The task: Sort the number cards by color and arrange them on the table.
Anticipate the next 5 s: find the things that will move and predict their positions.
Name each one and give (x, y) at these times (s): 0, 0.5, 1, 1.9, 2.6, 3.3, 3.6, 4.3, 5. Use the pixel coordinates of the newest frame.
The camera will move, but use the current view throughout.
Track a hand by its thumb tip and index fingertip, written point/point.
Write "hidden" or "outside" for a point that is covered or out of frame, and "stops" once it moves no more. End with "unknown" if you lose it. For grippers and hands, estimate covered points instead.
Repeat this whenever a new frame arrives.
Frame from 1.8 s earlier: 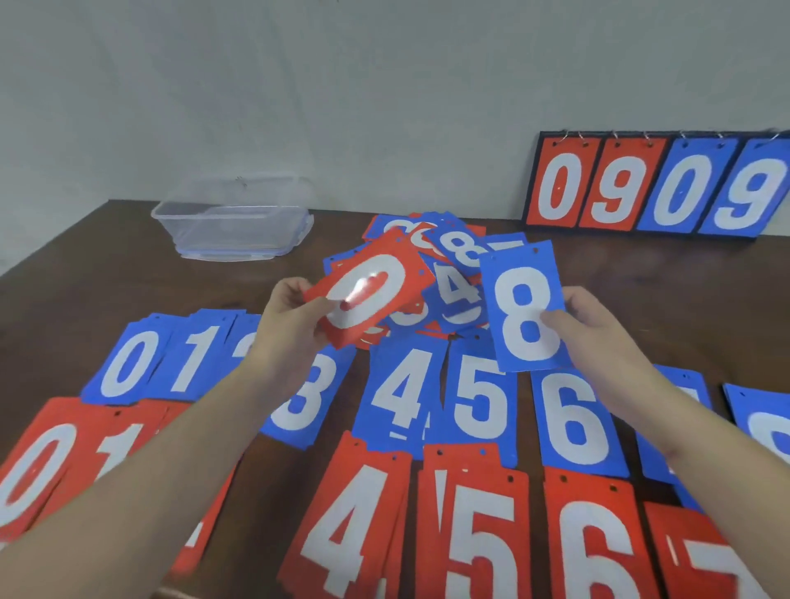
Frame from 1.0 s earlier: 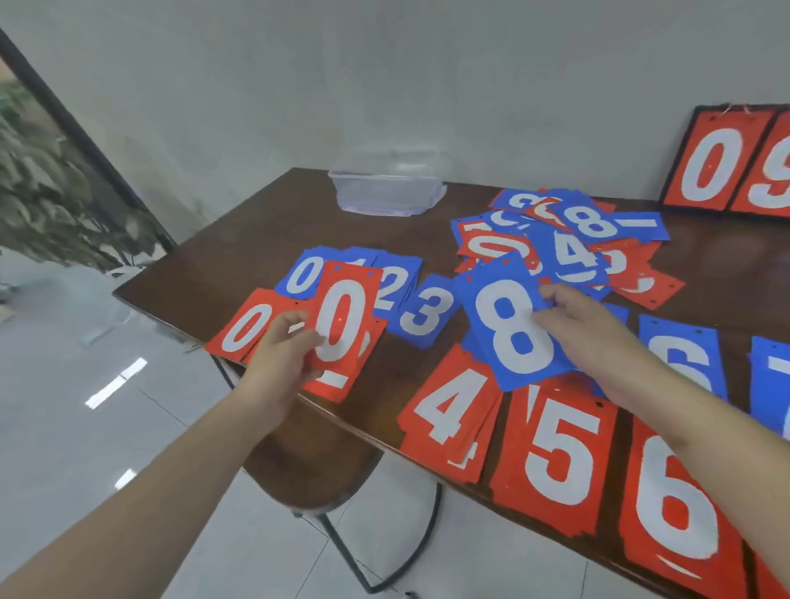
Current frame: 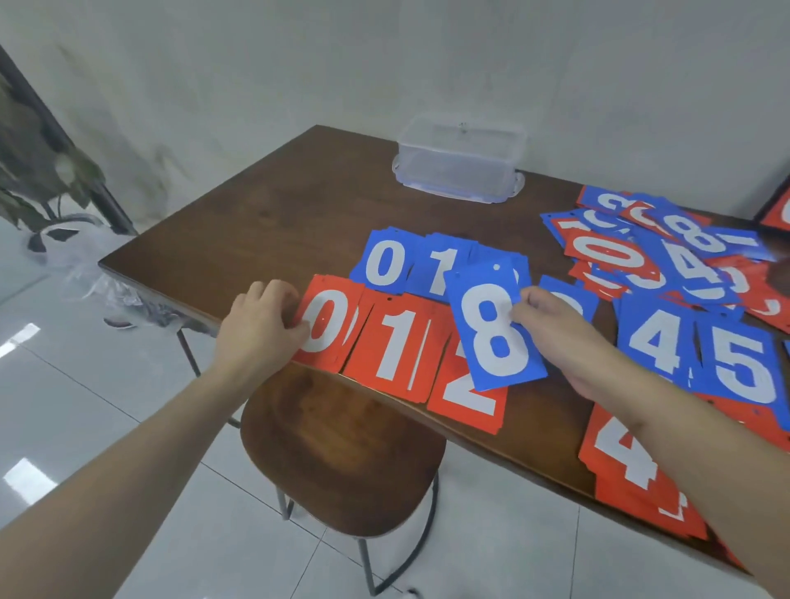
blue 8 card: (494, 327) (616, 352) outside outside outside stops
red 0 card: (607, 251) (607, 251) (607, 251) (607, 251) (607, 251) (610, 252) (607, 251) (642, 216) (753, 258)
blue 8 card: (693, 232) (693, 232) (693, 232) (693, 232) (693, 232) (709, 248) (706, 249) (721, 255) outside
left hand: (312, 317)/(294, 300) (453, 320)/(455, 312) (716, 368)/(719, 361) outside (652, 260)/(650, 248) (638, 269)/(607, 236) (625, 266)/(606, 234) (631, 208)/(625, 201) (718, 243)/(698, 236)
right hand: (507, 305)/(514, 319) (651, 343)/(665, 340) outside outside (773, 283)/(775, 270) (719, 254)/(734, 264) (705, 258)/(727, 236) (756, 255)/(753, 249) outside

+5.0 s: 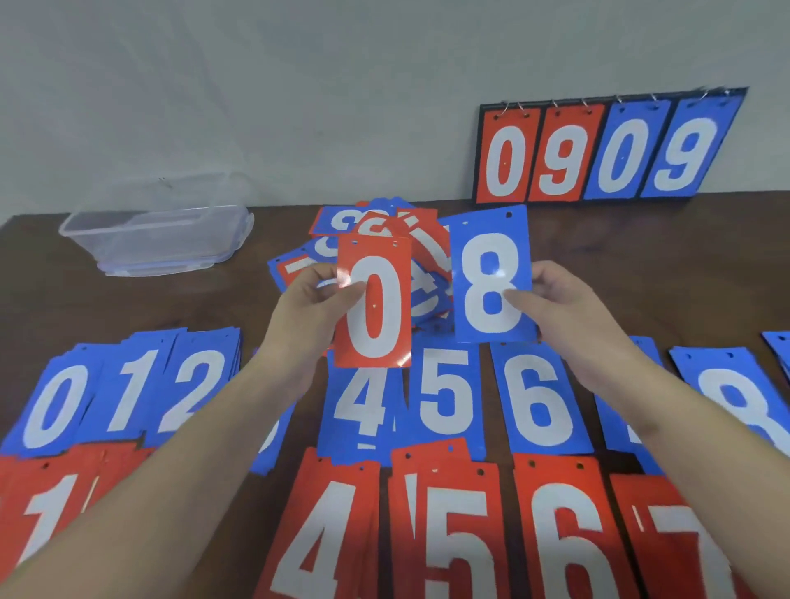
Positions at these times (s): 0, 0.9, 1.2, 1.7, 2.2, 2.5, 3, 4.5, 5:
red 0 card: (373, 303) (75, 563) outside outside outside stops
blue 8 card: (491, 278) (298, 476) (155, 491) (115, 476) (336, 462) (557, 462) (779, 422) hidden hidden
blue 5 card: (420, 294) (420, 294) (420, 294) (420, 294) (420, 294) (420, 294) (420, 294) (343, 296) (342, 295)
red 7 card: (430, 245) (430, 245) (430, 245) (430, 245) (430, 245) (430, 245) (430, 245) (433, 245) (447, 243)
left hand: (363, 281)/(354, 273) (37, 516)/(7, 506) outside outside (180, 432)/(195, 405) (359, 407)/(368, 380) (513, 366)/(525, 354) (354, 297)/(323, 262) (344, 297)/(322, 265)
right hand: (507, 286)/(505, 282) (318, 444)/(319, 442) (194, 475)/(198, 433) (167, 456)/(198, 386) (388, 406)/(385, 384) (583, 417)/(582, 398) (774, 392)/(778, 346) (424, 256)/(446, 235) (451, 252)/(467, 221)

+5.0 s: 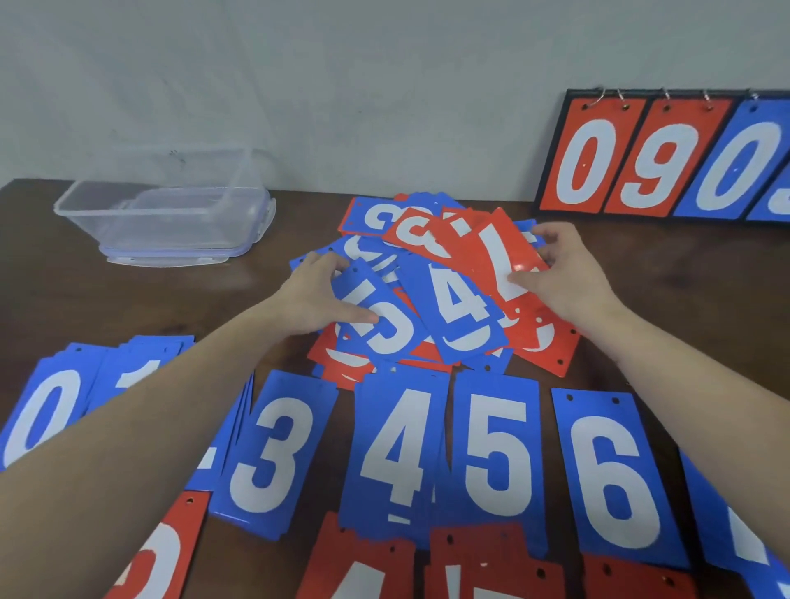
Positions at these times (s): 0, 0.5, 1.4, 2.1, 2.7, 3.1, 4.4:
blue 5 card: (375, 314) (385, 283) (386, 417) (491, 427) (501, 440) stops
red 7 card: (504, 258) (530, 255) (560, 346) (660, 408) (708, 471) (760, 580) outside
left hand: (377, 315)/(352, 271) (356, 262)/(350, 245) (381, 373)/(377, 354) (495, 387)/(500, 360) (529, 421)/(537, 399) (547, 477)/(550, 454) (385, 349)/(385, 320)
right hand: (509, 272)/(530, 233) (561, 251)/(555, 259) (629, 369)/(623, 340) (744, 406)/(739, 373) outside outside (534, 345)/(533, 319)

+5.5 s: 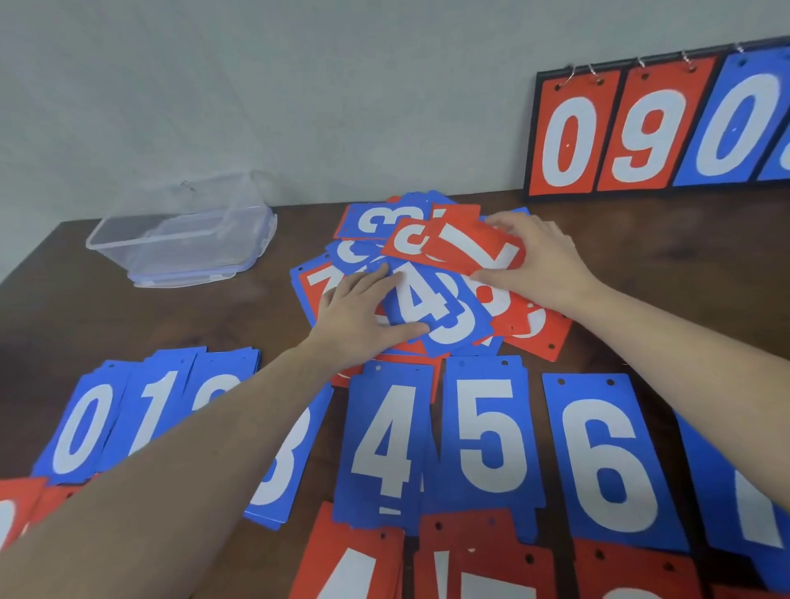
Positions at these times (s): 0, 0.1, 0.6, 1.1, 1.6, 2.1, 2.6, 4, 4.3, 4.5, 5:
red 7 card: (476, 246) (479, 246) (483, 245) (493, 232) (471, 265) (448, 331) (432, 357) outside outside outside outside
blue 4 card: (416, 294) (416, 295) (406, 293) (394, 288) (349, 314) (259, 399) (196, 477) (378, 441) stops
left hand: (425, 323)/(398, 271) (425, 323)/(398, 271) (406, 300)/(390, 269) (385, 310)/(379, 264) (357, 337)/(338, 290) (248, 406)/(250, 356) (185, 461)/(181, 416) (543, 493)/(565, 449) (525, 485)/(541, 442) (475, 454)/(486, 410) (379, 364)/(382, 333)
right hand: (472, 269)/(486, 221) (475, 267)/(492, 216) (489, 261)/(494, 214) (530, 213)/(526, 206) (499, 252)/(501, 230) (460, 364)/(462, 308) (435, 377)/(429, 360) outside outside (753, 547)/(763, 530) (538, 344)/(534, 332)

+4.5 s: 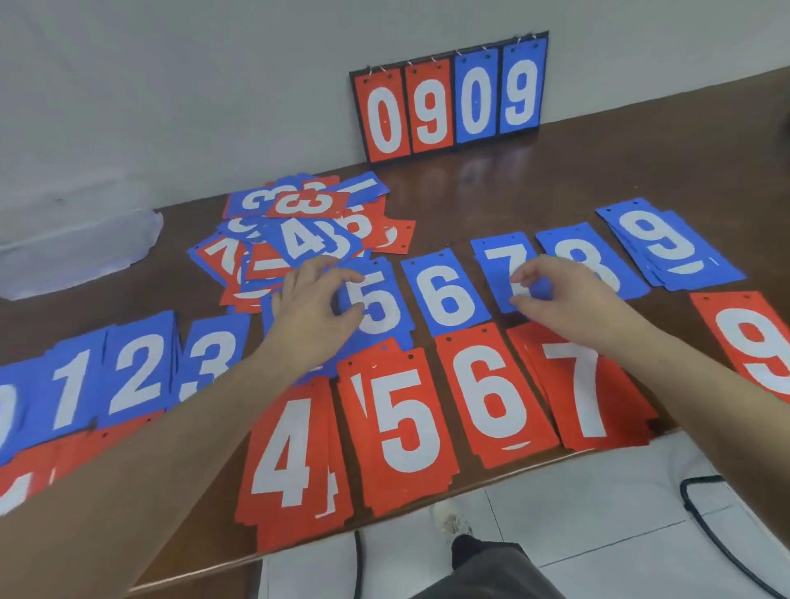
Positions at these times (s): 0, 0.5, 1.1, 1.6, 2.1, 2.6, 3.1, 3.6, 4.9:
blue 4 card: (299, 240) (299, 240) (296, 238) (291, 246) (287, 247) (290, 243) (248, 239) (183, 300) (65, 504)
red 3 card: (306, 205) (306, 205) (307, 200) (312, 193) (324, 185) (319, 190) (331, 178) (308, 240) (210, 491)
left hand: (360, 304)/(361, 277) (282, 282)/(280, 262) (312, 226)/(255, 224) (303, 248)/(254, 233) (295, 251)/(272, 243) (306, 248)/(269, 236) (263, 250)/(217, 216) (176, 321)/(178, 298) (31, 519)/(3, 503)
right hand: (514, 299)/(512, 285) (389, 240)/(384, 231) (322, 200)/(323, 191) (327, 213)/(319, 169) (342, 189)/(344, 169) (341, 190)/(342, 172) (358, 169)/(352, 169) (333, 241)/(335, 223) (214, 421)/(203, 398)

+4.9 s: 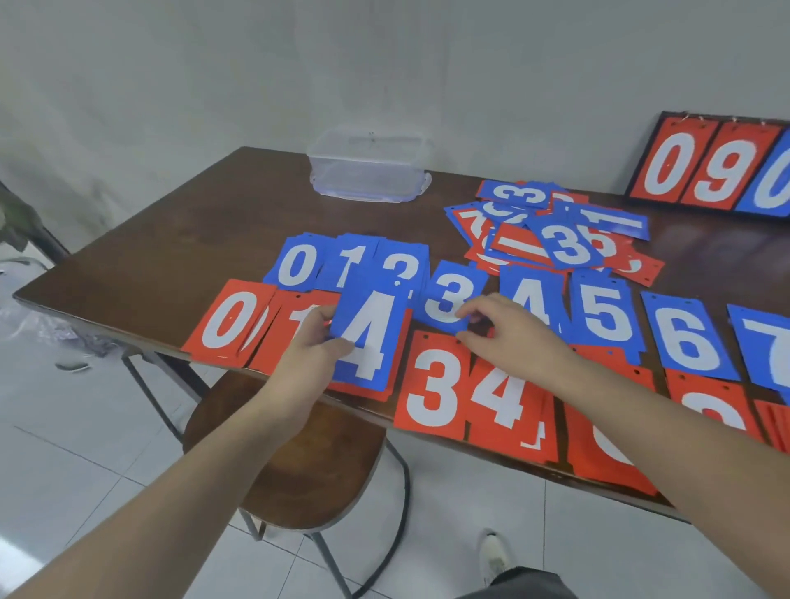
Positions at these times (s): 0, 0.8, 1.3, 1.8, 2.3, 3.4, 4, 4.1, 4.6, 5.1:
blue 4 card: (368, 333) (511, 301) (535, 302) (534, 309) stops
red 1 card: (522, 246) (522, 246) (522, 246) (524, 245) (516, 251) (494, 208) (431, 252) (406, 266) (308, 315) (268, 328)
blue 1 card: (611, 220) (611, 220) (611, 220) (611, 220) (612, 218) (616, 208) (550, 255) (534, 263) (478, 292) (380, 278)
left hand: (358, 330)/(350, 311) (498, 298)/(490, 271) (521, 301)/(516, 261) (528, 249)/(511, 224) (526, 256)/(520, 228) (481, 209)/(480, 199) (412, 266)/(417, 233) (385, 281)/(391, 246) (290, 312)/(284, 288) (245, 316)/(237, 296)
right hand: (460, 336)/(456, 316) (622, 316)/(614, 306) (637, 283)/(627, 274) (566, 245)/(575, 227) (582, 221)/(591, 207) (638, 198)/(640, 199) (558, 259)/(581, 205) (542, 267)/(565, 211) (485, 289)/(501, 242) (398, 263)/(409, 236)

